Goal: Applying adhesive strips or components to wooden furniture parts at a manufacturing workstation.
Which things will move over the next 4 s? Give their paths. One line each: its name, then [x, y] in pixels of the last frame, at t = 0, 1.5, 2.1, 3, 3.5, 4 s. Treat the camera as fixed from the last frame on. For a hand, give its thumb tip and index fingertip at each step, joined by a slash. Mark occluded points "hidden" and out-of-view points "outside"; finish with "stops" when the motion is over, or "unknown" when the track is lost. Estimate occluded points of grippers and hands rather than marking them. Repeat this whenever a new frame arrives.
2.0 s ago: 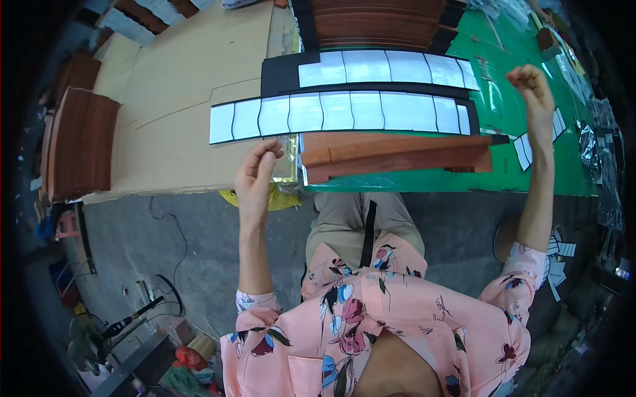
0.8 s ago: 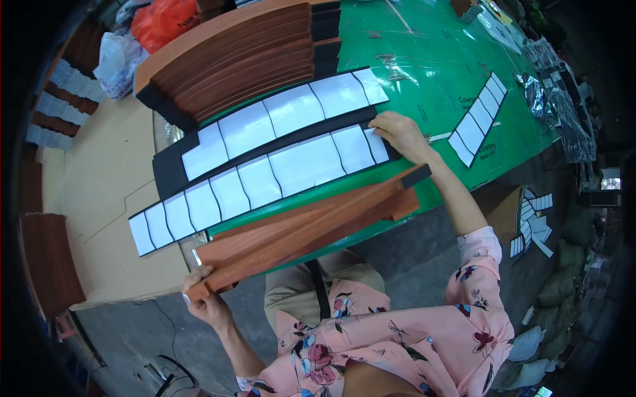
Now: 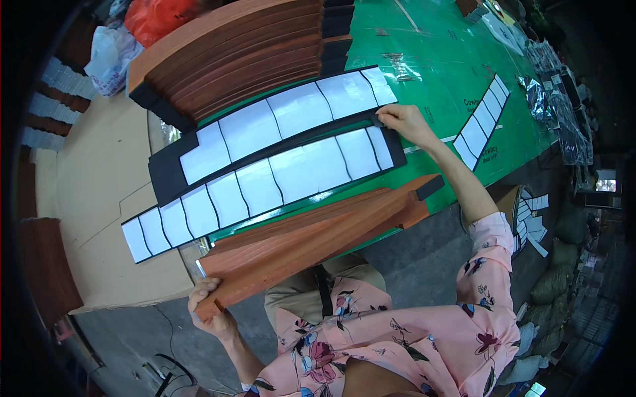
curved reddish-brown wooden panel: [318, 243] [337, 242] [337, 242] [335, 241] [317, 249] [310, 253]
black adhesive foam pad: [379, 120] [217, 291] [216, 284] [216, 285] [207, 288] [214, 295]
left hand: [215, 308]/[206, 291] [221, 292]/[209, 277] [222, 295]/[210, 276] [222, 291]/[209, 276] [219, 286]/[204, 274] [219, 291]/[201, 293]
right hand: [381, 120]/[380, 117] [226, 298]/[210, 293] [222, 297]/[208, 293] [221, 297]/[205, 291] [223, 303]/[209, 299] [240, 307]/[220, 303]

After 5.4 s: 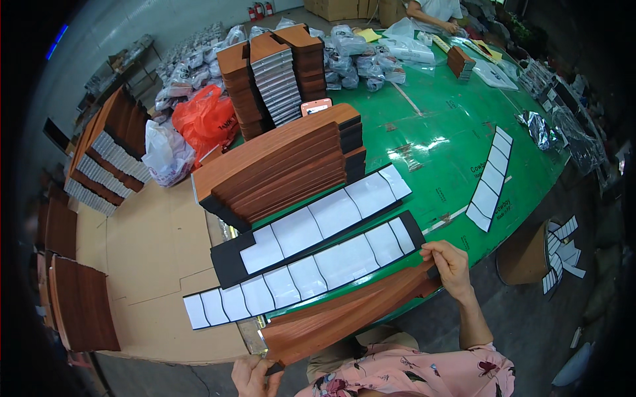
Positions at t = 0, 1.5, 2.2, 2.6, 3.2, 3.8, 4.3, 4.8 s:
curved reddish-brown wooden panel: [348, 312] [350, 310] [352, 312] [331, 336] [356, 337] [357, 342] [359, 343] [362, 345]
black adhesive foam pad: [275, 368] hidden [270, 342] [270, 344] stops
left hand: [280, 367]/[271, 358] [272, 357]/[270, 357] [277, 346]/[262, 334] [275, 350]/[264, 344] [271, 348]/[263, 343] [273, 349]/[266, 346] stops
right hand: [434, 252]/[425, 246] [431, 247]/[422, 245] [443, 231]/[432, 227] [390, 291]/[383, 284] [284, 352]/[279, 340] stops

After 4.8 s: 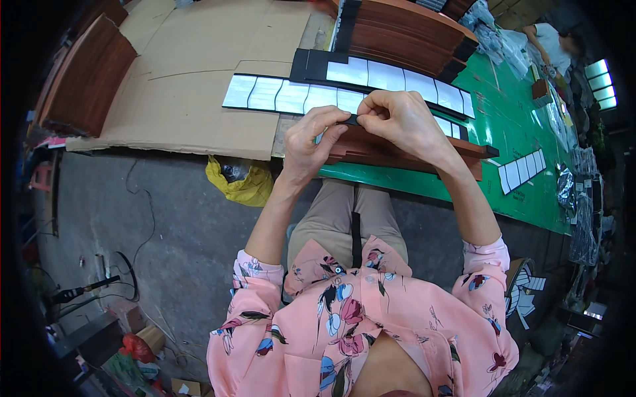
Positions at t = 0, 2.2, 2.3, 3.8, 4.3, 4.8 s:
curved reddish-brown wooden panel: [449, 149] [419, 142] [418, 142] [415, 4] [410, 9] [412, 11]
black adhesive foam pad: [351, 119] [341, 117] [341, 117] [343, 1] [343, 5] [337, 6]
left hand: [342, 129]/[345, 115] [343, 125]/[342, 111] [343, 126]/[343, 111] outside outside outside
right hand: [369, 121]/[368, 116] [499, 160]/[497, 155] [498, 160]/[497, 156] [480, 41]/[483, 38] [475, 42]/[478, 42] [473, 40]/[474, 40]

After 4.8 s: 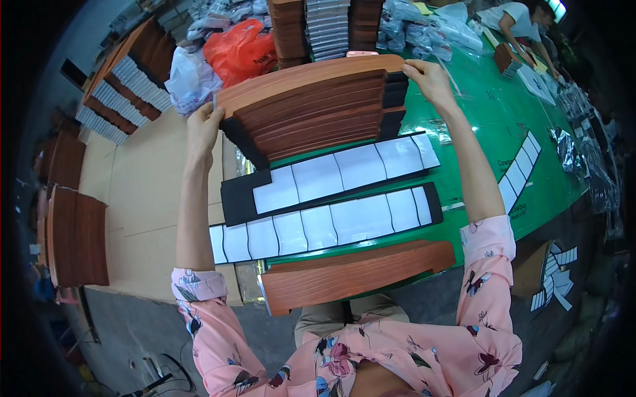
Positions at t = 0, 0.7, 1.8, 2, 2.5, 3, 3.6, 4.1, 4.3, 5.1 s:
curved reddish-brown wooden panel: [358, 274] [358, 274] [355, 278] [356, 275] [350, 277] [345, 281] [345, 281] [345, 281] [345, 281] [355, 268]
black adhesive foam pad: [260, 179] [260, 179] [260, 179] [260, 179] [260, 179] [260, 179] [261, 177] [279, 173] [337, 178] [473, 258]
left hand: [220, 107]/[221, 103] [226, 231]/[225, 214] [267, 308]/[256, 296] [269, 301]/[255, 287] [277, 303]/[270, 289] [241, 253]/[238, 238] [276, 219]/[267, 204] [273, 221]/[268, 206] [253, 221]/[251, 208] [439, 260]/[439, 247]
right hand: [402, 67]/[405, 63] [473, 167]/[469, 159] [464, 244]/[465, 226] [462, 238]/[461, 222] [472, 235]/[460, 223] [443, 179]/[437, 163] [275, 178]/[272, 173] [285, 169]/[289, 170] [343, 168]/[343, 169] [468, 255]/[470, 243]

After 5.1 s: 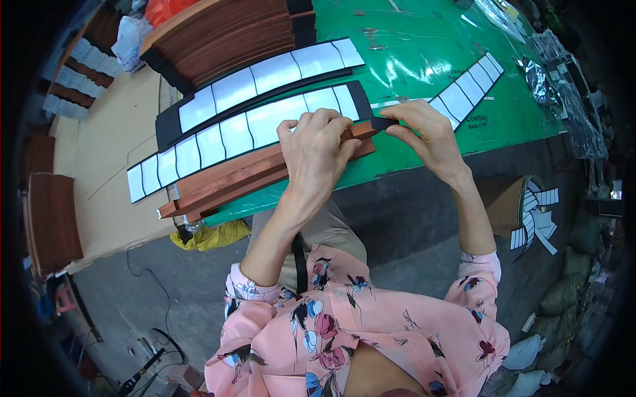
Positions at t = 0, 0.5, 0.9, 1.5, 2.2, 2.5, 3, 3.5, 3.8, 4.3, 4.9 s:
curved reddish-brown wooden panel: [268, 169] [265, 174] [264, 174] [264, 175] [263, 174] [264, 171] [261, 172] [264, 170] [265, 169] [273, 158] [289, 159]
black adhesive foam pad: [384, 123] [361, 132] [360, 133] [357, 133] [354, 133] [361, 127] [361, 127] [362, 129] [364, 128] [383, 121] [406, 123]
left hand: [354, 143]/[348, 126] [353, 143]/[345, 130] [353, 143]/[345, 129] [353, 143]/[345, 128] [356, 143]/[345, 129] [355, 141]/[345, 128] [354, 141]/[346, 128] [349, 143]/[357, 126] [351, 143]/[358, 131] [307, 178]/[312, 161] [184, 215]/[178, 203]
right hand: [389, 132]/[385, 115] [376, 137]/[369, 122] [374, 135]/[368, 123] [374, 135]/[367, 122] [372, 136]/[366, 121] [384, 130]/[380, 116] [382, 131]/[380, 117] [380, 136]/[378, 119] [375, 136]/[375, 124] [400, 109]/[384, 104] [394, 115]/[387, 120]

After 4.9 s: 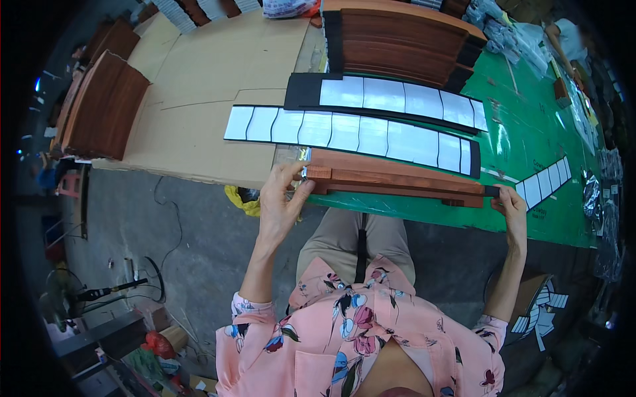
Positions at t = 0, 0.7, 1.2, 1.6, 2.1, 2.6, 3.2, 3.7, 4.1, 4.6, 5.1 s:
curved reddish-brown wooden panel: [399, 179] [395, 198] [387, 202] [404, 187] [404, 187] [404, 187] [404, 187] [436, 187] stops
black adhesive foam pad: [491, 191] [490, 203] [484, 202] [487, 194] [487, 194] [487, 194] [481, 192] [474, 189] [456, 184] stops
black adhesive foam pad: [475, 169] [475, 171] [472, 170] [469, 168] [473, 171] [501, 169] [487, 187] [328, 174] stops
left hand: [306, 183]/[303, 168] [306, 192]/[297, 176] [265, 187]/[276, 171] [343, 109]/[354, 99] [426, 177]/[444, 172] [426, 174]/[442, 169] [353, 132]/[364, 102] [319, 185]/[313, 164] stops
right hand: [501, 186]/[491, 186] [473, 163]/[472, 159] [475, 183]/[469, 174] [470, 177]/[465, 174] [475, 183]/[471, 179] [498, 168]/[501, 163] [483, 199]/[487, 179] [335, 186]/[326, 166] [329, 183]/[319, 159] stops

